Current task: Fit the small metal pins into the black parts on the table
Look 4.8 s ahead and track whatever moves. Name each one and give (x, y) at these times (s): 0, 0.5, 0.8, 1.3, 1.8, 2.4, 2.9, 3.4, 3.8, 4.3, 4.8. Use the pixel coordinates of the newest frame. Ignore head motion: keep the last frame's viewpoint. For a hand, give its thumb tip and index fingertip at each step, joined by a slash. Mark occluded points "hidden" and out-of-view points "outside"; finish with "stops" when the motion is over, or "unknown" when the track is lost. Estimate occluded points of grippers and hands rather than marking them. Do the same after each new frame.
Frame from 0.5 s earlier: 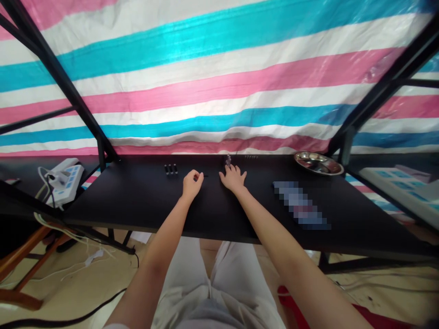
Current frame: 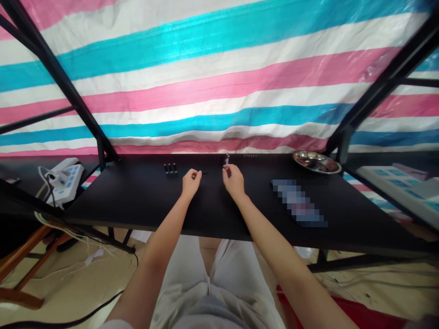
slim black part: (204, 173) (205, 170) (207, 170) (207, 171) (208, 172) (211, 177) (214, 174) (185, 166) (181, 169) stops
small silvery metal pin: (226, 166) (219, 167) (217, 169) (217, 169) (216, 171) (216, 175) (218, 174) hidden hidden hidden hidden
left hand: (200, 172)/(199, 177) (202, 171)/(201, 172) (204, 171)/(202, 171) (205, 173)/(202, 173) (206, 173)/(204, 173) (210, 179)/(209, 178) (214, 176)/(215, 174) (182, 163)/(183, 162) (178, 164)/(180, 163) stops
right hand: (224, 170)/(222, 167) (228, 165)/(227, 168) (225, 166)/(225, 168) (223, 167)/(223, 170) (224, 167)/(223, 169) (218, 171)/(218, 174) (220, 169)/(217, 172) (217, 173)/(215, 174) stops

